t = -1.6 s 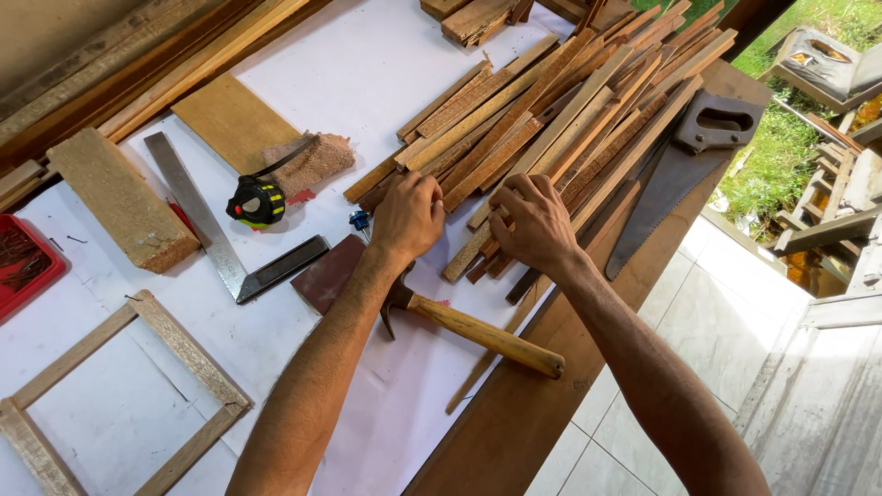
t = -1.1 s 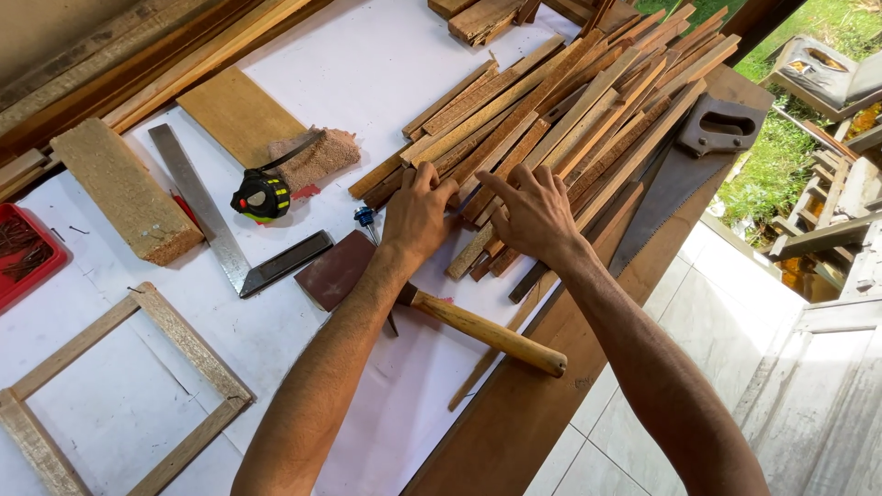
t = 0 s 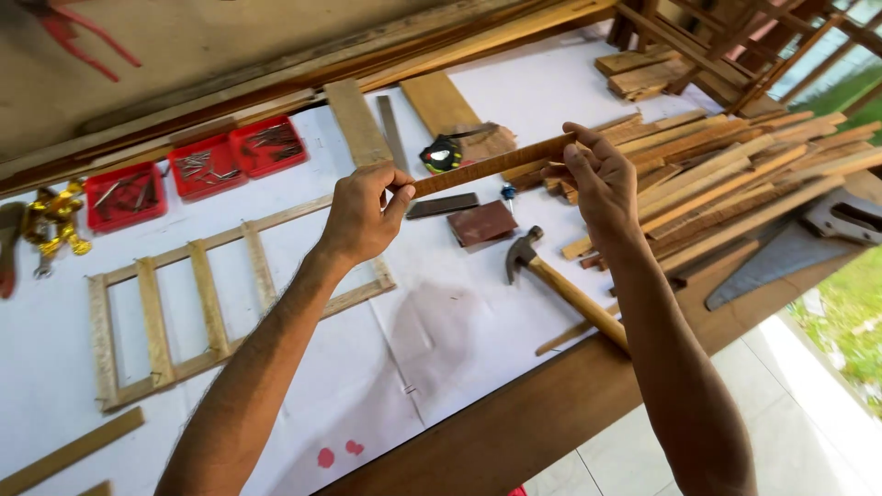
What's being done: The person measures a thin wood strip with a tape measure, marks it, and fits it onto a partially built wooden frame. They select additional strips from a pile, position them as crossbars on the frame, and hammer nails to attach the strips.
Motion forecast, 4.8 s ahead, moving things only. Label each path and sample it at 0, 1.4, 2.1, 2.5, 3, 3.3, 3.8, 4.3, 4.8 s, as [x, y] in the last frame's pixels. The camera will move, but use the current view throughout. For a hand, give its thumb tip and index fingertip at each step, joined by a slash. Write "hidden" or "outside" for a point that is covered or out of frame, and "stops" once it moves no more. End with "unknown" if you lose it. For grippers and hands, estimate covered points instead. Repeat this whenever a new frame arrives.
short thin wood strip: [491, 165] [284, 253] [384, 239] [365, 247] [365, 247] [365, 247] [365, 247] [365, 247] [373, 248]
ladder-like wooden frame: [241, 296] [241, 296] [238, 297] [224, 299] [245, 288] [220, 288] [181, 295] [160, 325] [160, 325]
left hand: [413, 188]/[406, 190] [224, 270]/[217, 265] [372, 252]/[356, 225] [322, 254]/[303, 228] [208, 309]/[187, 286] [172, 308]/[158, 286] [156, 302]/[134, 287] [325, 264]/[313, 246] [375, 267]/[363, 251]
right hand: [572, 145]/[566, 127] [353, 238]/[348, 230] [386, 249]/[404, 254] [342, 248]/[361, 243] [345, 258]/[346, 231] [324, 249]/[321, 226] [287, 256]/[295, 230] [378, 265]/[389, 241] [378, 274]/[388, 251]

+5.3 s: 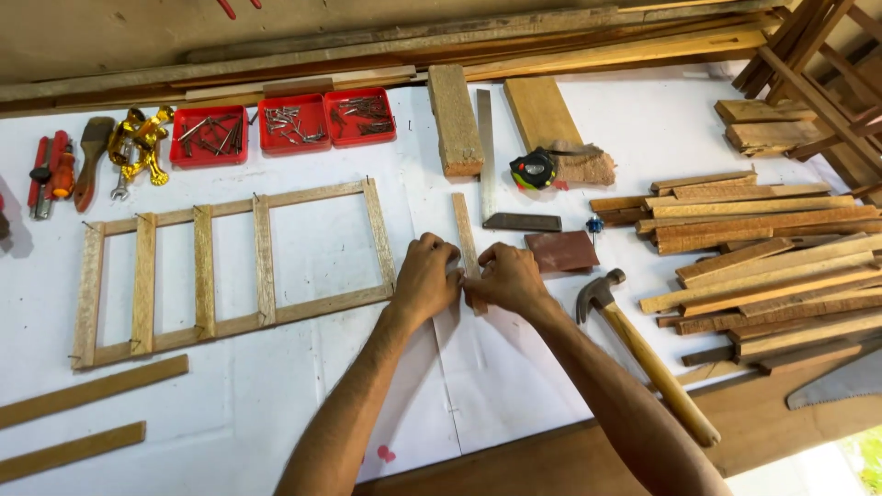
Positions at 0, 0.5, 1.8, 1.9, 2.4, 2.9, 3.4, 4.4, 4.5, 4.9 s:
short thin wood strip: [469, 254] [481, 248] [462, 281] [461, 285] [454, 280] [454, 280] [460, 279] [394, 313] [387, 313] [375, 309]
black and green tape measure: [533, 169] [533, 169] [533, 169] [533, 169] [528, 172] [533, 185] [541, 252] stops
left hand: [459, 273]/[454, 255] [481, 249]/[464, 235] [473, 268]/[446, 251] [481, 257]/[459, 246] [506, 187]/[512, 159] [513, 180]/[522, 159] [491, 252]/[466, 245] [376, 333]/[362, 328] [368, 330]/[357, 321] [378, 326]/[362, 314]
right hand: [468, 282]/[487, 263] [490, 277]/[489, 271] [480, 304]/[484, 291] [492, 293]/[496, 275] [536, 198]/[534, 150] [531, 212]/[539, 164] [532, 283]/[551, 240] [426, 312]/[416, 301] [422, 317]/[413, 300] [428, 318]/[414, 285]

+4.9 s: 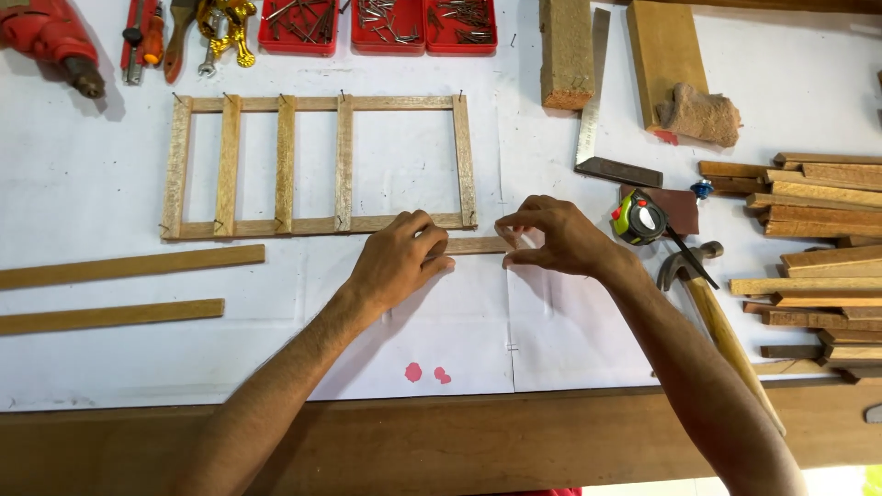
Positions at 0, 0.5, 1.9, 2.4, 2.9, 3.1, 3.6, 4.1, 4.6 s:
short thin wood strip: [455, 247] [433, 251] [433, 251] [433, 251] [432, 249] [441, 247] [429, 216] [429, 219] [420, 227]
ladder-like wooden frame: [320, 164] [320, 164] [338, 157] [355, 143] [343, 141] [342, 129] stops
left hand: [452, 264]/[437, 248] [589, 225]/[586, 200] [310, 171]/[297, 149] [332, 155]/[314, 134] [389, 277]/[380, 232] [397, 263]/[383, 222] [394, 239]/[366, 229] [384, 236]/[372, 216] [498, 226]/[487, 195]
right hand: [507, 266]/[498, 228] [612, 251]/[646, 199] [471, 174]/[484, 142] [486, 154]/[499, 125] [474, 230]/[470, 207] [481, 210]/[474, 205] [477, 184]/[475, 179] [475, 182]/[473, 177] [573, 200]/[578, 167]

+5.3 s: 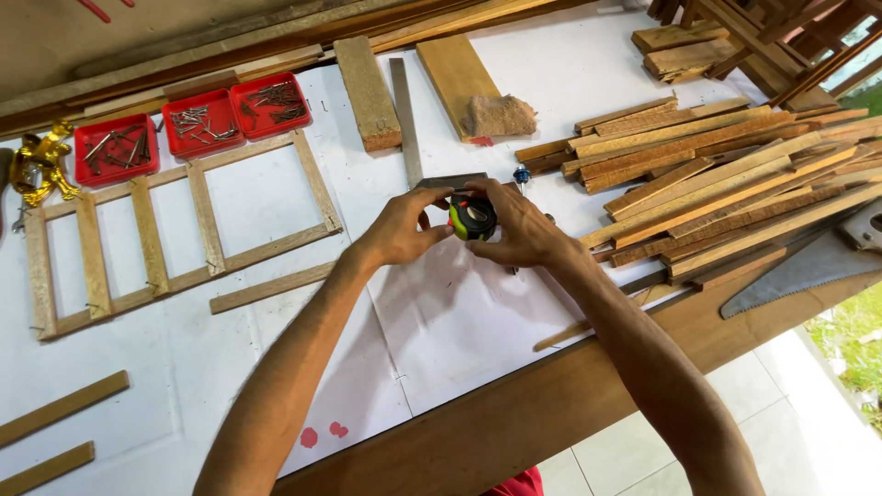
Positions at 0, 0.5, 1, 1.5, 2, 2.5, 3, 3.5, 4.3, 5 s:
black and green tape measure: [471, 216] [284, 284] [310, 265] [378, 259] [375, 263] [374, 257] [370, 278] [451, 223] [493, 158] [491, 162]
left hand: [453, 234]/[451, 194] [265, 300]/[264, 285] [202, 305]/[195, 311] [213, 301]/[202, 308] [213, 302]/[203, 309] [205, 302]/[195, 303] [338, 286]/[330, 261] [443, 217]/[433, 206] [476, 156]/[466, 139] [264, 271]/[253, 253]
right hand: [472, 245]/[471, 189] [257, 317]/[246, 274] [288, 286]/[297, 274] [368, 270]/[361, 253] [358, 272]/[348, 253] [363, 270]/[351, 237] [353, 301]/[344, 247] [437, 251]/[444, 195] [482, 172]/[493, 132] [330, 266]/[324, 246]

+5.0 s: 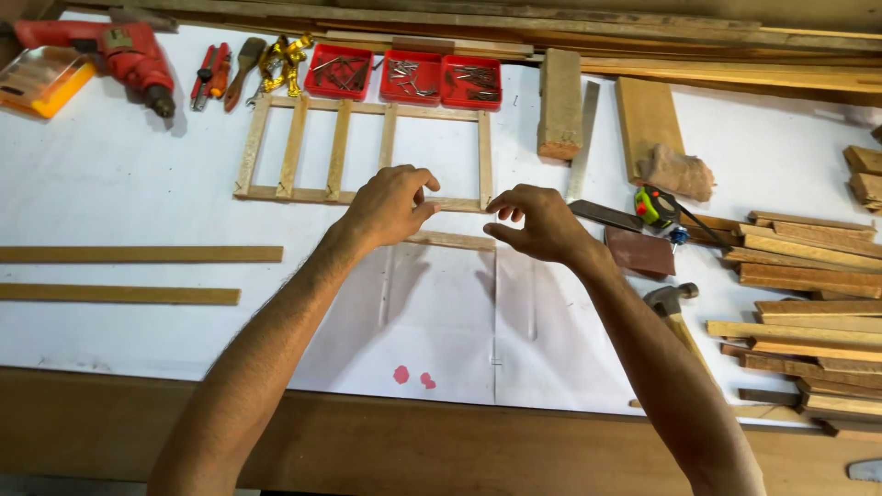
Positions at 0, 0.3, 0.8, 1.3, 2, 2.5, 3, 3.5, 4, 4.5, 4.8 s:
short thin wood strip: [438, 240] [411, 234] [417, 230] [421, 194] [526, 226] [537, 217] [534, 200] [531, 192] [536, 193] [545, 211] [545, 211]
reddish-brown sandpaper: [639, 252] [639, 252] [639, 252] [639, 252] [639, 252] [639, 252] [639, 252] [639, 252] [639, 252] [608, 243] [624, 248]
left hand: [437, 209]/[432, 191] [369, 242]/[362, 235] [375, 229]/[369, 223] [370, 170]/[363, 174] [506, 189]/[512, 149] [525, 272]/[525, 211] [535, 271]/[522, 198] [530, 265]/[517, 194] [531, 267]/[519, 193] [600, 252]/[592, 217] [620, 263]/[611, 229]
right hand: [488, 230]/[490, 211] [457, 243]/[456, 226] [466, 239]/[459, 225] [481, 235]/[481, 222] [527, 222]/[525, 227] [541, 215]/[544, 213] [537, 194]/[541, 187] [556, 199]/[556, 186] [557, 201]/[558, 181] [626, 254]/[642, 222] [638, 266]/[657, 225]

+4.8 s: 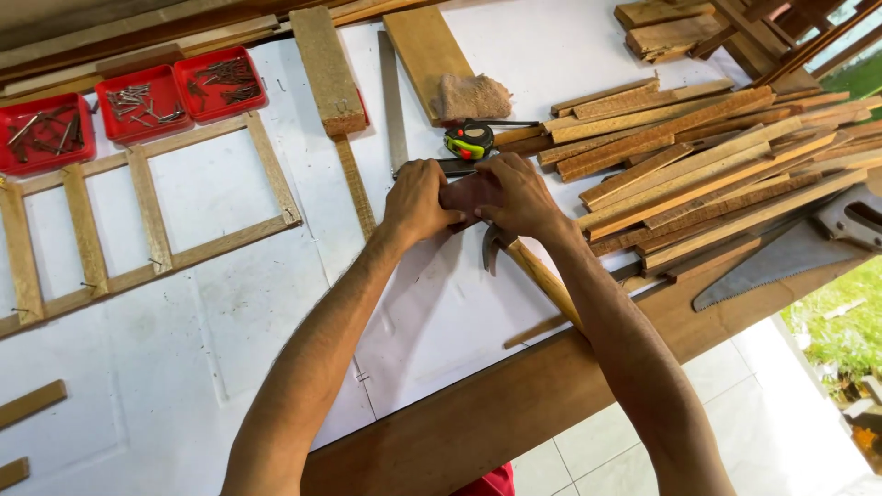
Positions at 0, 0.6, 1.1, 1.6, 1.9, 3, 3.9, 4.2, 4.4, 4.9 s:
short thin wood strip: [356, 189] [356, 189] [356, 189] [356, 189] [356, 189] [351, 207] [344, 206] [343, 209] [345, 209] [349, 204]
reddish-brown sandpaper: [467, 196] [406, 215] [372, 221] [367, 220] [372, 223] [360, 198] [354, 195] [357, 196] [359, 202] [356, 196]
left hand: [462, 216]/[440, 187] [375, 206]/[366, 189] [349, 246]/[342, 244] [337, 216]/[333, 208] [373, 256]/[344, 212] [339, 220]/[342, 194] [380, 274]/[339, 196] [379, 274]/[340, 200] [383, 274]/[343, 205] [387, 267]/[343, 201]
right hand: [478, 213]/[477, 166] [418, 207]/[406, 201] [387, 232]/[376, 222] [384, 240]/[354, 205] [396, 226]/[363, 206] [376, 212]/[350, 190] stops

